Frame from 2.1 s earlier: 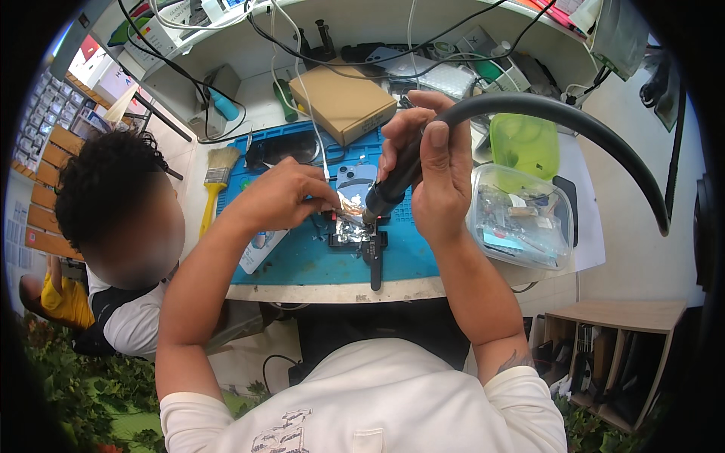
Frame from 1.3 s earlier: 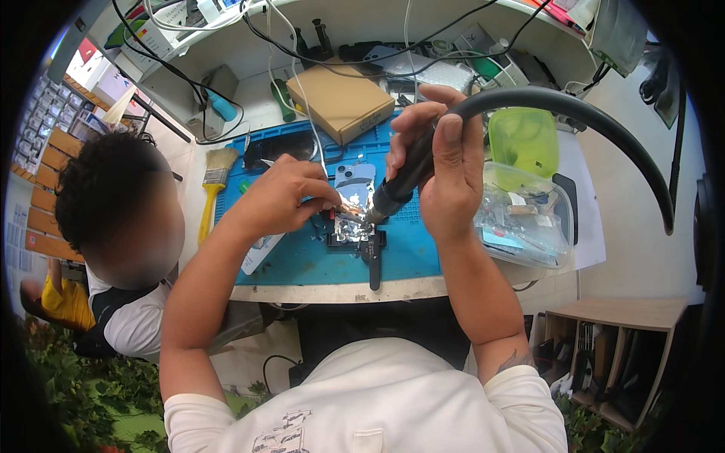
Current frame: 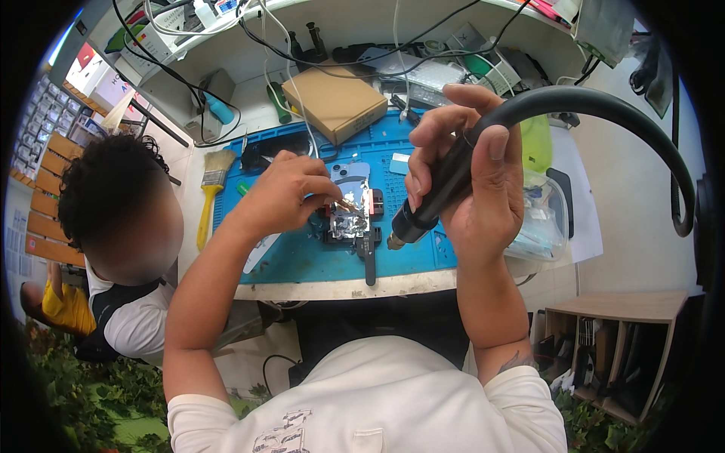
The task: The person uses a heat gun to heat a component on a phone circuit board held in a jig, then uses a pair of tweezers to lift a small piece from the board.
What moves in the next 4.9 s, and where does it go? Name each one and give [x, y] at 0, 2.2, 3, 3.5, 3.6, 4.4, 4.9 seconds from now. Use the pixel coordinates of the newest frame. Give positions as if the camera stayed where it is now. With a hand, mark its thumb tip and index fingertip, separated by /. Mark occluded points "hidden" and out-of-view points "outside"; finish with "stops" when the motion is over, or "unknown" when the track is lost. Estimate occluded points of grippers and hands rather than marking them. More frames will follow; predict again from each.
black heat gun with hose: [445, 185] [458, 193] [454, 197] [452, 197] [454, 198] [447, 198] [447, 198]
thin metal tweezers: [336, 200] [337, 207] [331, 210] [335, 220] [332, 211] [322, 206] [316, 204]
right hand: [502, 132]/[450, 88] [511, 131]/[452, 92] [505, 133]/[448, 97] [505, 133]/[448, 98] [504, 133]/[448, 97] [499, 135]/[440, 100] [501, 137]/[442, 101]

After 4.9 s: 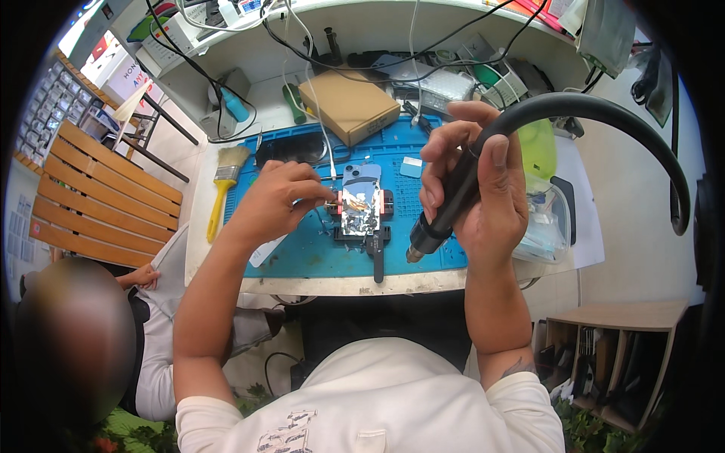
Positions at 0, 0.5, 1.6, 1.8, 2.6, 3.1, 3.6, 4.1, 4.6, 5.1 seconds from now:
black heat gun with hose: [457, 194] [463, 195] [407, 167] [396, 170] [399, 169] [400, 168] [398, 166] [400, 168] [409, 178] [425, 185]
thin metal tweezers: [327, 202] [319, 214] [327, 197] [332, 198] [332, 202] [335, 197] [333, 196] [333, 205] [329, 208] [319, 208]
left hand: [317, 208]/[329, 203] [304, 215]/[320, 214] [321, 200]/[329, 201] [325, 198]/[334, 198] [323, 202]/[334, 203] [329, 195]/[337, 198] [327, 198]/[334, 197] [327, 205]/[333, 204] [320, 209]/[328, 207] [310, 204]/[322, 203]
right hand: [506, 138]/[453, 106] [511, 140]/[459, 106] [445, 124]/[424, 89] [429, 127]/[412, 96] [431, 126]/[411, 97] [430, 126]/[412, 97] [425, 125]/[410, 98] [432, 127]/[411, 98] [451, 124]/[421, 98] [469, 138]/[435, 104]

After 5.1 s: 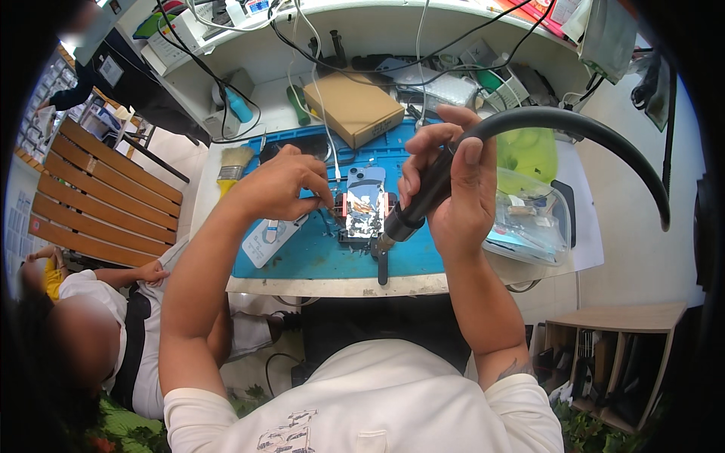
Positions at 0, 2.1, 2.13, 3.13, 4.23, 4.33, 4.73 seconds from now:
black heat gun with hose: [433, 187] [518, 236] [518, 237] [525, 231] [508, 218] stops
thin metal tweezers: [324, 210] [305, 237] [305, 237] [279, 258] [312, 225] [315, 231] [313, 225]
left hand: [314, 205]/[327, 204] [291, 253]/[301, 237] [291, 254]/[302, 238] [262, 280]/[269, 255] [304, 232]/[310, 224] stops
right hand: [477, 141]/[443, 108] [594, 199]/[540, 138] [595, 200]/[541, 140] [592, 198]/[541, 137] [565, 181]/[516, 133] [564, 180]/[515, 132] [572, 183]/[519, 130]

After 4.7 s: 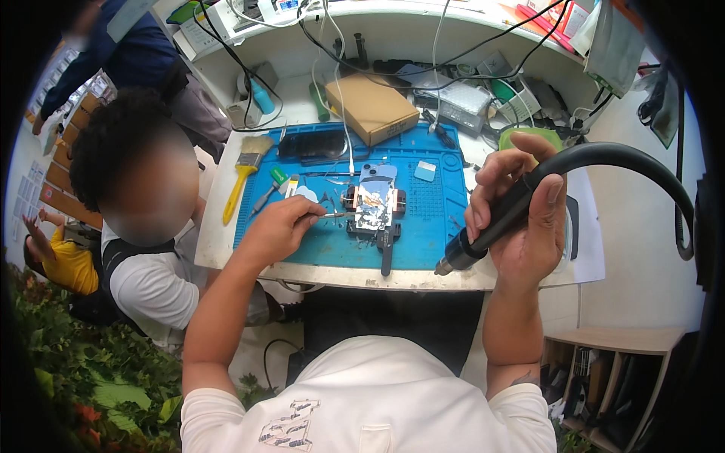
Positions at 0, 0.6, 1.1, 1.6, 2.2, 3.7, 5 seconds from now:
black heat gun with hose: [503, 213] [507, 215] [509, 213] hidden hidden [415, 154] [406, 157]
thin metal tweezers: [324, 215] [337, 227] [341, 224] [340, 222] [345, 222] stops
left hand: [314, 223]/[322, 216] [320, 243]/[331, 231] [329, 243]/[339, 230] [326, 238]/[337, 228] [331, 242]/[342, 229] [338, 242]/[345, 230] [342, 240]/[349, 229]

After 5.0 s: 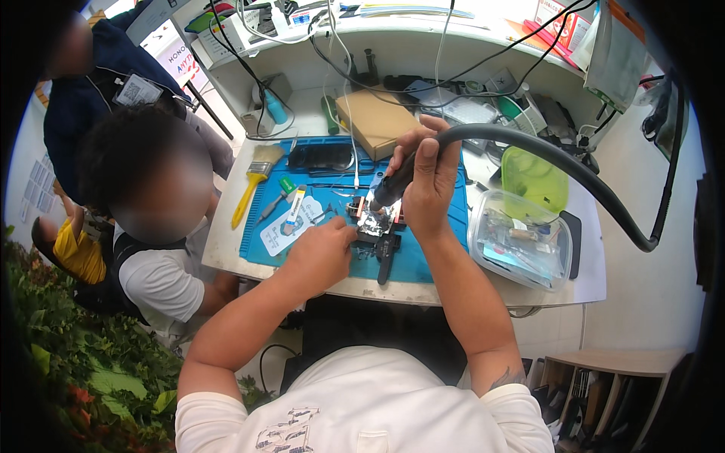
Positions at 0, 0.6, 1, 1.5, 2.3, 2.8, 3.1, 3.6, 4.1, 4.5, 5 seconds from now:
black heat gun with hose: [406, 172] [428, 174] [458, 194] [424, 174] [406, 172] [413, 171] [419, 171] [428, 171] [452, 183] [423, 174] [408, 175]
left hand: [344, 249]/[352, 239] [343, 245]/[348, 236] [343, 237]/[347, 228] [341, 246]/[349, 235] [356, 241]/[355, 232] [343, 241]/[346, 232] [346, 241]/[350, 232] [348, 239]/[352, 230] [335, 237]/[346, 225] [336, 235]/[351, 224] [335, 236]/[354, 223]
right hand: [428, 142]/[421, 118] [471, 143]/[457, 112] [519, 173]/[493, 129] [461, 143]/[449, 109] [428, 139]/[419, 113] [450, 135]/[436, 109] [459, 137]/[441, 110] [471, 138]/[454, 109] [508, 152]/[483, 116] [458, 143]/[446, 113] [430, 148]/[425, 120]

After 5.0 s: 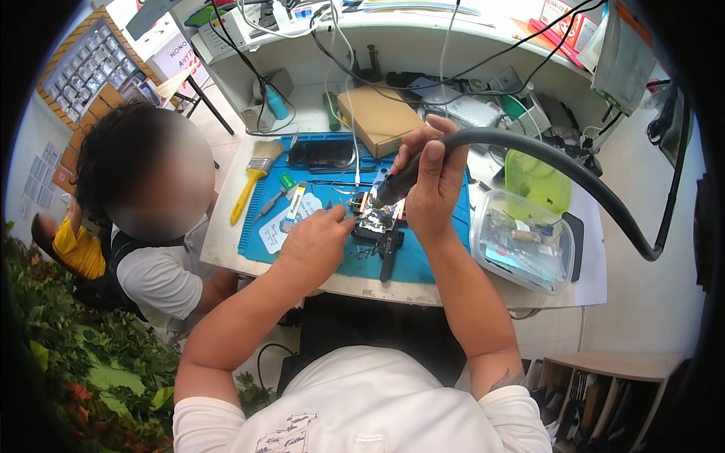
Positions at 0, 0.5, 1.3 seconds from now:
black heat gun with hose: [410, 173] [433, 172] [490, 198]
right hand: [433, 146]/[428, 118] [470, 147]/[461, 114] [572, 201]/[541, 136]

